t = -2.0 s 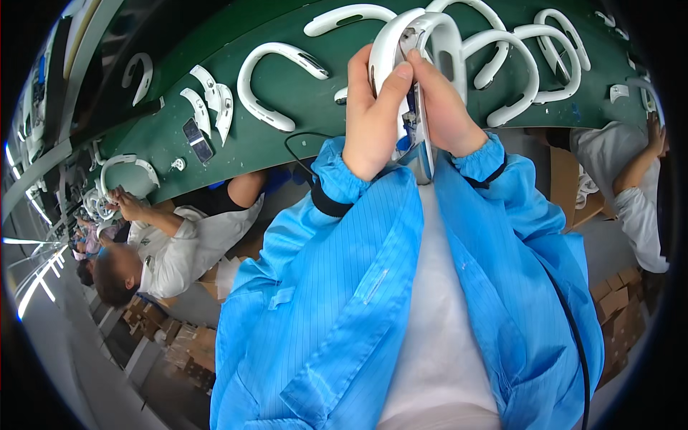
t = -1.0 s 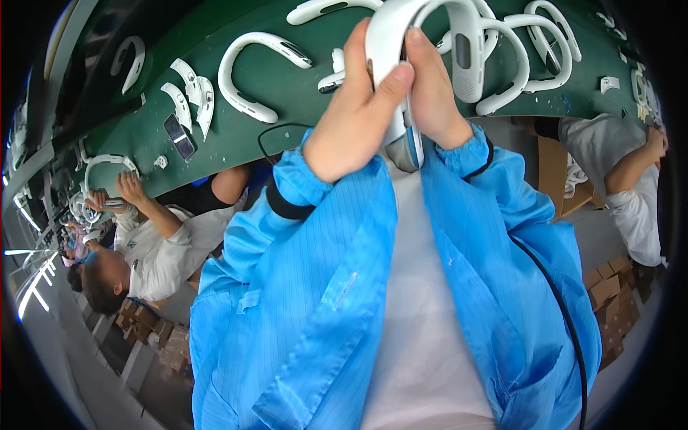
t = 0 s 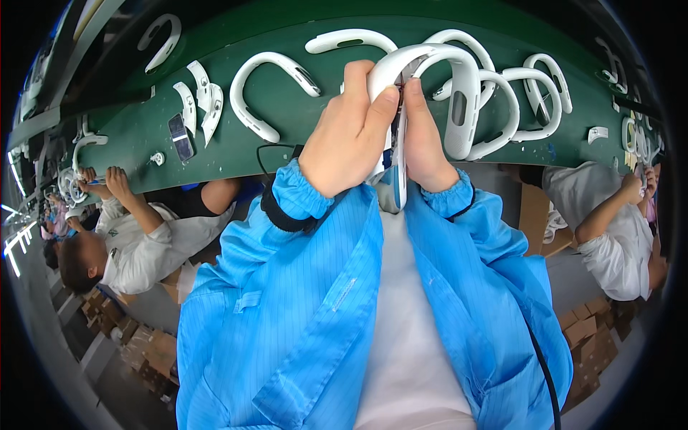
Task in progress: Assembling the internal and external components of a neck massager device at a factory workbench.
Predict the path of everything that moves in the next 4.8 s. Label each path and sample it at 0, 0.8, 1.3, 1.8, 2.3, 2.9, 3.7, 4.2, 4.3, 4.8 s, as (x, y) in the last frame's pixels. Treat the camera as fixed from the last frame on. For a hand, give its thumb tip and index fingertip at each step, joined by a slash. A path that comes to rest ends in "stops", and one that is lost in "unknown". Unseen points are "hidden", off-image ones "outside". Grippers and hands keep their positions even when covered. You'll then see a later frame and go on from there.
white U-shaped neck massager: (421, 70) (410, 70) (402, 71) (404, 68) (402, 56) (389, 69) (379, 76) (377, 93) (377, 86) (373, 70)
curved white cover shell: (384, 81) (383, 93) (380, 102) (382, 101) (371, 100) (372, 86) (362, 99) (366, 115) (368, 107) (361, 97)
left hand: (385, 93)/(376, 77) (376, 77)/(376, 51) (367, 49)/(397, 48) (338, 76)/(367, 42) (341, 80)/(372, 45) (334, 48)/(367, 43) (320, 55)/(356, 61) (356, 75)/(370, 69) (339, 73)/(363, 61) (337, 63)/(357, 57)
right hand: (409, 82)/(376, 73) (398, 84)/(366, 70) (393, 64)/(354, 72) (407, 47)/(320, 95) (419, 54)/(326, 103) (408, 26)/(341, 54) (389, 40)/(340, 74) (382, 54)/(333, 71) (382, 53)/(327, 74) (381, 52)/(334, 62)

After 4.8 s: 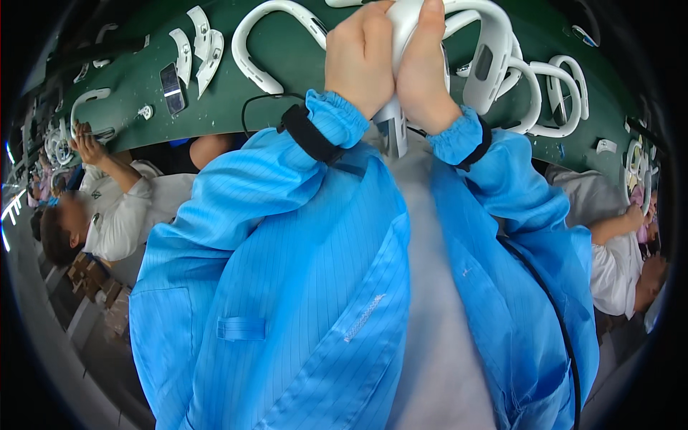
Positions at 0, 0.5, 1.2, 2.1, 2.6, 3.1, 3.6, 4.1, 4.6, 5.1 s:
white U-shaped neck massager: (419, 21) outside outside hidden hidden hidden hidden outside outside outside
curved white cover shell: (400, 48) (403, 42) (368, 55) (478, 40) (465, 44) (460, 42) (457, 41) (446, 46) hidden hidden
left hand: (382, 4)/(400, 5) outside/(412, 13) outside/(416, 27) (439, 18)/(463, 67) (430, 28)/(457, 72) (426, 22)/(452, 63) (422, 11)/(457, 45) (413, 31)/(444, 53) (308, 55)/(318, 58) (292, 25)/(283, 40)
right hand: (431, 6)/(373, 5) (437, 12)/(368, 6) (407, 30)/(352, 80) outside/(463, 4) outside/(453, 10) (482, 15)/(450, 12) (473, 25)/(459, 1) (432, 57)/(461, 37) (544, 13)/(538, 12) (521, 7)/(515, 5)

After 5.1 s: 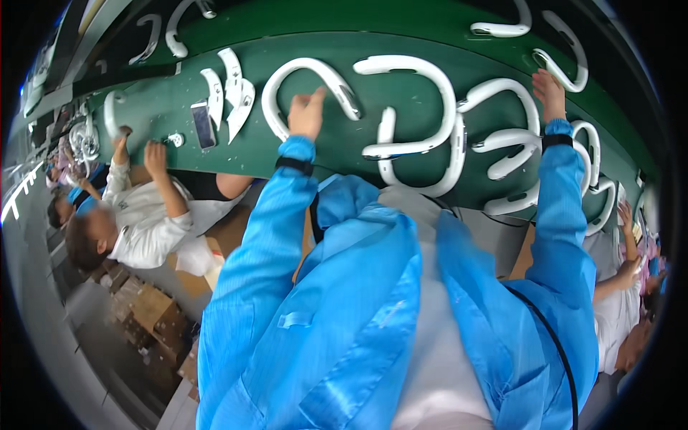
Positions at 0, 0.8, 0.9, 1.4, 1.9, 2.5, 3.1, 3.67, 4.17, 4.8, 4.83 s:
white U-shaped neck massager with blue battery: (447, 97) (434, 127) (418, 116) (298, 143) (303, 191) (321, 194) (332, 187) (338, 197) (342, 192) (357, 187) (357, 187)
left hand: (319, 91)/(310, 101) (378, 117)/(392, 136) (381, 130)/(415, 165) (280, 143)/(341, 90) (290, 252)/(350, 136) (326, 273)/(348, 151) (344, 281)/(358, 157) (341, 281)/(362, 160) (346, 274)/(367, 157) (361, 270)/(360, 161) (362, 268)/(361, 160)
right hand: (543, 73)/(538, 69) (400, 177)/(386, 161) (397, 185)/(380, 172) (368, 180)/(363, 165) (352, 216)/(351, 200) (356, 223)/(359, 212) (368, 223)/(367, 210) (367, 225)/(367, 215) (378, 218)/(373, 204) (377, 226)/(375, 212) (378, 224)/(375, 211)

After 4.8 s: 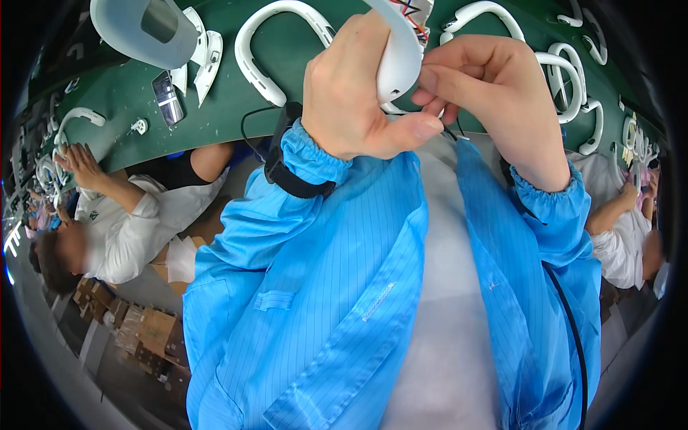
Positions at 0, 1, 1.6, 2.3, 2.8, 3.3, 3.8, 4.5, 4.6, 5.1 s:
white U-shaped neck massager with blue battery: (398, 21) (381, 13) (379, 3) (369, 11) (376, 10) (372, 1) (233, 59) (425, 43) (432, 53) (440, 72)
curved white cover shell: (198, 32) (198, 32) (198, 32) (198, 32) (198, 32) (198, 32) (198, 32) (198, 32) (198, 32) (160, 11)
left hand: (428, 134)/(381, 24) (441, 112)/(397, 27) (445, 119)/(409, 36) (429, 122)/(395, 36) (439, 120)/(402, 33) (440, 116)/(397, 24) (265, 116)/(277, 49) (259, 50)/(271, 57) (219, 37)/(215, 41) (208, 28)/(194, 27)
right hand: (427, 79)/(415, 73) (427, 68)/(411, 63) (432, 78)/(416, 72) (418, 78)/(403, 74) (433, 78)/(415, 73) (434, 75)/(425, 71) (431, 61)/(423, 55) (437, 34)/(405, 43) (450, 42)/(413, 50) (441, 72)/(419, 68)

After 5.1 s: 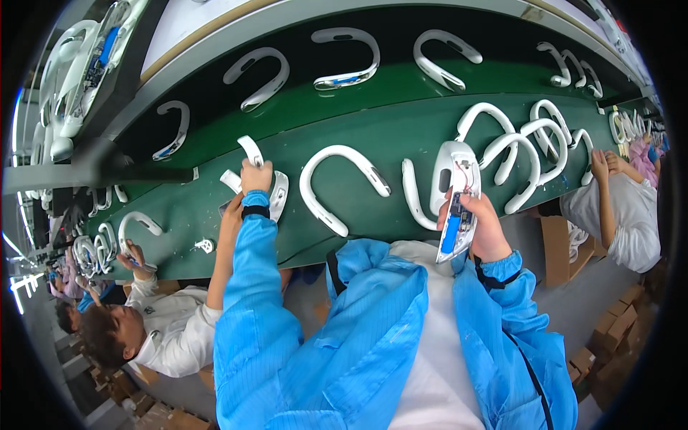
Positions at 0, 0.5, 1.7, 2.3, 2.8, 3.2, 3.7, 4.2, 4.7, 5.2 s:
white U-shaped neck massager with blue battery: (462, 193) (431, 177) (441, 201) (444, 204) (417, 202) (398, 198) (349, 182) (380, 190) (412, 200) (406, 199)
curved white cover shell: (253, 154) (397, 218) (408, 192) (419, 204) (355, 178) (351, 184) (300, 180) (325, 161) (310, 220) (384, 249)
white U-shaped neck massager with blue battery: (368, 59) (368, 59) (368, 59) (368, 59) (368, 59) (368, 59) (419, 66) (452, 161) stops
left hand: (267, 165)/(252, 162) (392, 247)/(387, 233) (433, 222)/(432, 201) (438, 227)/(438, 212) (399, 193)/(384, 173) (392, 197)/(379, 180) (339, 182)/(323, 169) (361, 160)/(359, 153) (273, 198)/(302, 166) (396, 268)/(389, 239)
right hand: (464, 194)/(449, 194) (434, 181)/(416, 174) (456, 171)/(426, 180) (460, 179)/(424, 182) (430, 186)/(404, 198) (446, 91)/(441, 79) (421, 83)/(425, 76) (416, 188)/(410, 175) (413, 193)/(398, 194) (424, 180)/(387, 183)

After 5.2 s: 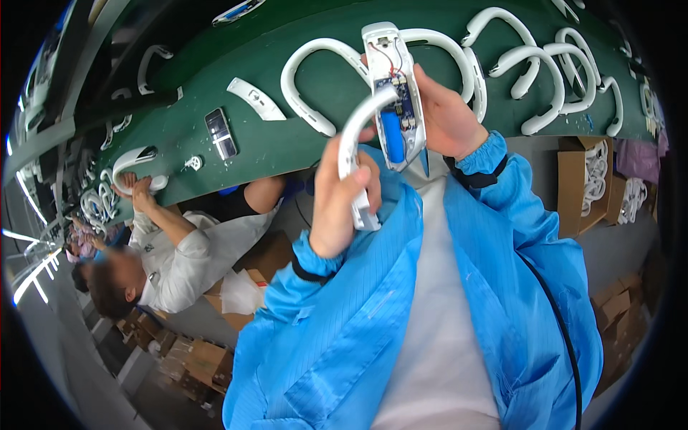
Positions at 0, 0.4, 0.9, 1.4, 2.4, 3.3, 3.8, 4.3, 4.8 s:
white U-shaped neck massager with blue battery: (393, 86) (427, 82) (430, 79) (433, 101) (415, 69) (419, 67) stops
curved white cover shell: (353, 140) (296, 101) (358, 71) (400, 62) (377, 64) (380, 66) (379, 67) (384, 68) (385, 64)
left hand: (365, 165)/(368, 132) (275, 109)/(330, 94) (398, 98)/(356, 53) (421, 111)/(366, 26) (394, 80)/(363, 47) (395, 69)/(379, 38) (398, 78)/(375, 44) (397, 80)/(379, 47) (393, 73)/(384, 41)
right hand: (416, 64)/(370, 68) (448, 46)/(388, 54) (454, 40)/(390, 45) (447, 47)/(389, 45) (408, 47)/(373, 53) (404, 56)/(366, 67) (405, 62)/(368, 73) (411, 61)/(374, 72) (409, 59)/(371, 60)

